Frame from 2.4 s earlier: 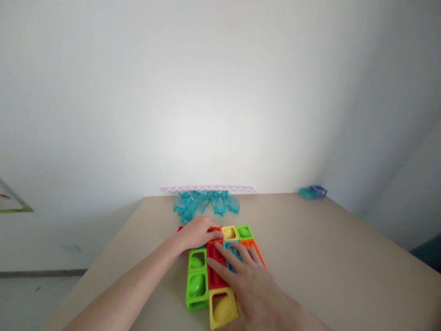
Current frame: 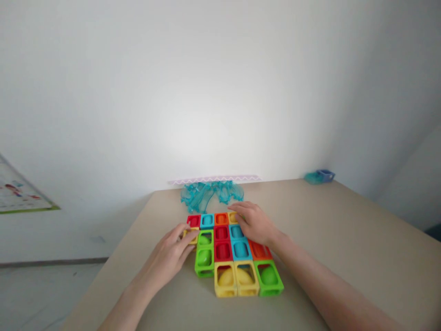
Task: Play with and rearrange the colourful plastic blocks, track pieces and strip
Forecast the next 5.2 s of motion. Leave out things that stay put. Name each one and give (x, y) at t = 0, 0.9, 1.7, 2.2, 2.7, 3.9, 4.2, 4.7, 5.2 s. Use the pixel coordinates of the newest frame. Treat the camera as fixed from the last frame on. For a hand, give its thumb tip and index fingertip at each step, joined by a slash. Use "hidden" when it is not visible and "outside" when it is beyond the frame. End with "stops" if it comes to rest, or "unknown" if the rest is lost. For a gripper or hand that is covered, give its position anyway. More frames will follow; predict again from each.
yellow plastic cube block: (191, 236) (189, 244) (185, 245) stops
green plastic cube block: (269, 278) (269, 278) (274, 284) (272, 287) (273, 319) (242, 296) (247, 290) (235, 284) (235, 284)
green plastic cube block: (205, 262) (205, 262) (203, 265) (203, 264) (202, 268) (181, 268) (183, 268) stops
red plastic cube block: (223, 252) (223, 252) (222, 257) (221, 256) (222, 267) (198, 263) stops
blue plastic cube block: (241, 250) (241, 250) (241, 252) (241, 252) (243, 271) (218, 260) stops
orange plastic cube block: (260, 250) (260, 250) (261, 256) (262, 256) (266, 278) (239, 262) (242, 260) (240, 258) (239, 255)
left hand: (189, 245)/(202, 231) (199, 251)/(213, 230) (273, 294)/(260, 260) (269, 296)/(259, 264) (268, 322)/(260, 283) (240, 302)/(237, 266) (238, 297)/(241, 263) (195, 241)/(205, 234) (234, 246)/(245, 241)
right hand: (238, 216)/(227, 211) (231, 222)/(224, 215) (198, 239)/(187, 232) (198, 240)/(187, 232) (198, 241)/(186, 233) (197, 239)/(187, 230) (197, 240)/(187, 231) (215, 251)/(219, 257) (245, 300)/(231, 289)

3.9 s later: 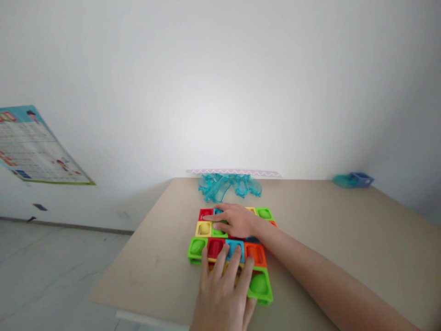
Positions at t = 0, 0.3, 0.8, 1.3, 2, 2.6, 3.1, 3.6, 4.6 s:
yellow plastic cube block: (218, 276) (218, 276) (218, 276) (218, 276) (218, 276) (218, 276) (218, 280) (285, 292) (274, 257)
green plastic cube block: (260, 286) (266, 281) (258, 273) stops
left hand: (254, 291)/(253, 257) (251, 285)/(258, 255) (214, 228)/(223, 223) (251, 239)/(263, 236) (226, 215)/(230, 209) (243, 254)/(261, 254) (244, 264)/(259, 271) (247, 266)/(259, 272) (229, 258)/(246, 272)
right hand: (214, 227)/(204, 217) (214, 227)/(205, 218) (234, 240)/(237, 246) (260, 290)/(248, 277) (257, 289)/(246, 280) (250, 288)/(239, 275) (220, 278)/(218, 283) (286, 317)/(278, 314) (249, 234)/(240, 218)

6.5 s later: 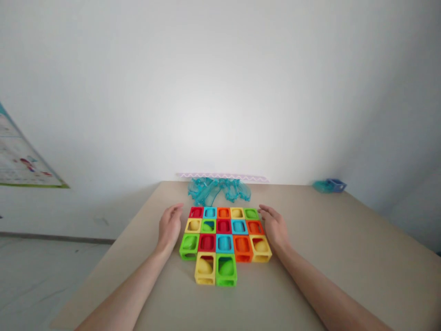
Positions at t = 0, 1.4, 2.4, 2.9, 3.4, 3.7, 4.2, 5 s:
orange plastic cube block: (223, 212) (223, 212) (223, 212) (221, 215) (216, 212) (216, 213) (215, 208) (217, 212)
yellow plastic cube block: (237, 213) (237, 213) (237, 213) (237, 213) (237, 213) (237, 213) (220, 221) hidden
green plastic cube block: (252, 214) (252, 214) (252, 214) hidden hidden hidden (231, 219) (231, 218)
left hand: (182, 207)/(185, 205) (184, 209)/(183, 220) (194, 211)/(196, 211) (214, 219)/(219, 212) (214, 220)/(214, 203) (214, 221)/(213, 209) (215, 215)/(210, 206) (215, 220)/(212, 209)
right hand: (261, 210)/(257, 205) (254, 216)/(258, 229) (255, 215)/(260, 224) (219, 214)/(219, 217) (216, 214)/(219, 216) (235, 201)/(233, 200) (236, 217)/(240, 234) (244, 233)/(249, 233)

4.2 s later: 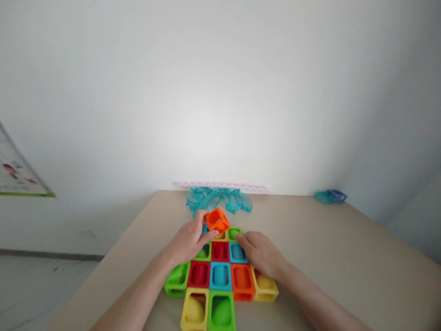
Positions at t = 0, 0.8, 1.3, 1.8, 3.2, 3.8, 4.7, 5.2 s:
yellow plastic cube block: (265, 285) (265, 285) (265, 285) (265, 285) (263, 277) (250, 239) (248, 236) (248, 236)
orange plastic cube block: (243, 281) (243, 281) (243, 281) (243, 281) (243, 281) (243, 281) (241, 278) (260, 263)
orange plastic cube block: hidden (254, 248) (254, 240) (221, 214) (218, 217) (217, 216) (213, 214) (213, 214)
orange plastic cube block: (217, 222) (219, 226) (220, 228) (219, 232) (218, 235) (217, 235) (214, 232) (214, 232)
left hand: (216, 229)/(211, 219) (216, 236)/(213, 223) (218, 239)/(216, 224) (217, 238)/(219, 219) (214, 232)/(215, 220) (214, 234)/(215, 220) (210, 229)/(211, 217) (211, 229)/(211, 218)
right hand: (239, 231)/(243, 251) (249, 250)/(253, 250) (249, 254)/(260, 249) (215, 223)/(216, 202) (253, 265)/(261, 268) (243, 226)/(243, 237) (242, 282)/(262, 295) (265, 257)/(268, 258)

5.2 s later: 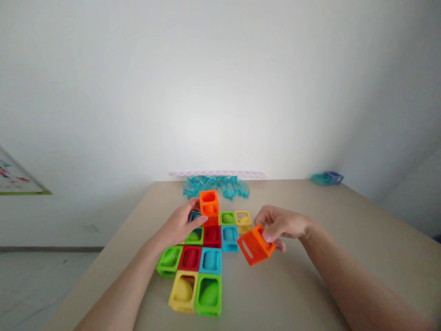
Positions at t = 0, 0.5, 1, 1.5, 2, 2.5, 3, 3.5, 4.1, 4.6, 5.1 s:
yellow plastic cube block: (183, 291) (183, 291) (183, 291) (183, 291) (183, 291) (183, 291) (183, 291) (183, 291) (183, 291) (183, 291) (208, 308)
green plastic cube block: (209, 294) (209, 294) (209, 294) (209, 294) (209, 294) (209, 294) (209, 294) (209, 294) (209, 294) (209, 294) (236, 308)
green plastic cube block: (170, 261) (170, 261) (170, 261) (170, 261) (170, 261) (170, 261) (170, 261) (170, 261) (170, 261) (170, 261) (185, 273)
red plastic cube block: (190, 258) (190, 258) (190, 258) (190, 258) (190, 258) (190, 258) (190, 258) (190, 258) (190, 258) (190, 258) (209, 269)
blue plastic cube block: (211, 260) (211, 260) (211, 260) (211, 260) (211, 260) (211, 260) (211, 260) (211, 260) (211, 260) (211, 260) (231, 269)
orange plastic cube block: (256, 245) (208, 189) (209, 188) (208, 188) (207, 189) (208, 188) (256, 179) (300, 216) (297, 212) stops
orange plastic cube block: (209, 201) (209, 207) (208, 208) (207, 209) (206, 209) (207, 208) (258, 193) (315, 212) stops
orange plastic cube block: (210, 219) (208, 220) (207, 221) (206, 220) (206, 221) (206, 220) (259, 199) (332, 207) stops
left hand: (206, 216)/(207, 205) (206, 216)/(207, 204) (206, 216)/(207, 205) (206, 216)/(208, 205) (206, 216)/(208, 205) (206, 216)/(207, 206) (210, 228)/(211, 212) (209, 222)/(213, 211) (195, 208)/(203, 209) (192, 290)/(159, 252) (179, 263)/(162, 240)
right hand: (260, 238)/(263, 240) (210, 195)/(219, 185) (212, 202)/(206, 190) (210, 203)/(205, 191) (210, 204)/(203, 191) (215, 198)/(205, 190) (259, 193)/(256, 179) (321, 223)/(304, 200) (324, 222)/(318, 205) (247, 234)/(248, 210) (242, 223)/(238, 221)

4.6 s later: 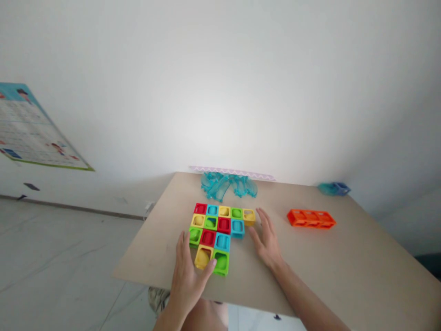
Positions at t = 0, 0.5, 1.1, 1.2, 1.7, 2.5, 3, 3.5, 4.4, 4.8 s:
yellow plastic cube block: (203, 258) (222, 270) stops
green plastic cube block: (221, 263) (240, 273) stops
green plastic cube block: (194, 236) (207, 248) stops
red plastic cube block: (207, 238) (223, 248) stops
blue plastic cube block: (223, 242) (238, 251) stops
red plastic cube block: (201, 209) (201, 209) (201, 209) (200, 215) (198, 214) (193, 212) (183, 199) (214, 208) (220, 213) (212, 205)
left hand: (209, 258)/(189, 232) (202, 241)/(190, 223) (201, 216)/(200, 210) (201, 217)/(200, 211) (201, 220)/(196, 217) (196, 215)/(196, 211) (181, 199)/(180, 198) (212, 209)/(214, 211) (216, 214)/(219, 214) (205, 205)/(206, 213)
right hand: (251, 228)/(255, 210) (249, 219)/(246, 217) (240, 229)/(239, 218) (240, 228)/(239, 218) (240, 228)/(239, 217) (217, 221)/(219, 224) (224, 217)/(219, 214) (231, 213)/(225, 207) (228, 213)/(228, 218) (219, 240)/(220, 231)

